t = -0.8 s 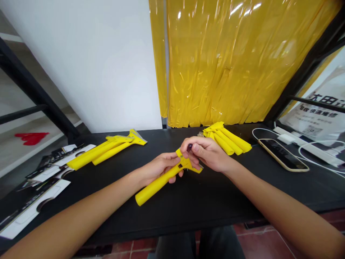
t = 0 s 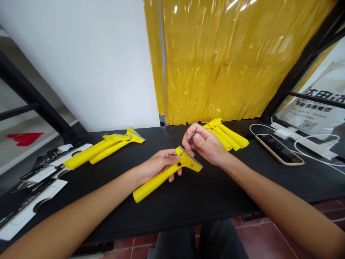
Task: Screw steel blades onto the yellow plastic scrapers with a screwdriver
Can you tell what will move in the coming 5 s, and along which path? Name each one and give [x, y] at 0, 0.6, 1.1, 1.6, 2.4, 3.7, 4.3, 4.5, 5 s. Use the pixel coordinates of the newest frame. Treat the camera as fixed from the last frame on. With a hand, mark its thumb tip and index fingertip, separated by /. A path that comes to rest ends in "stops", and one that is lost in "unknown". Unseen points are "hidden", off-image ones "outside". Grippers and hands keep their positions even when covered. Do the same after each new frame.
right hand: [194, 136]/[188, 141] [192, 136]/[184, 140] [194, 129]/[183, 131] [197, 127]/[186, 133] [193, 133]/[188, 143] [189, 133]/[183, 138] stops

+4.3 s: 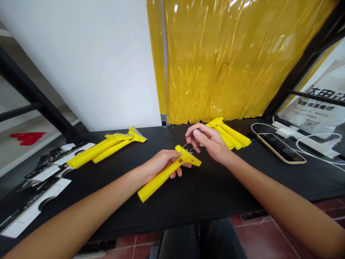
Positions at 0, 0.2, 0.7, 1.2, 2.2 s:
yellow plastic scraper with steel blade: [168, 172] [168, 173] [168, 173] [167, 169] [168, 148]
small dark-handled screwdriver: [190, 140] [190, 140] [190, 140] [199, 131] [192, 144]
left hand: [183, 153]/[189, 159] [183, 154]/[187, 157] [183, 155]/[189, 160] [182, 152]/[186, 153] [178, 149]/[180, 149]
right hand: [194, 132]/[187, 137] [194, 133]/[187, 137] [193, 134]/[186, 138] [194, 132]/[190, 133] [182, 148]/[178, 140]

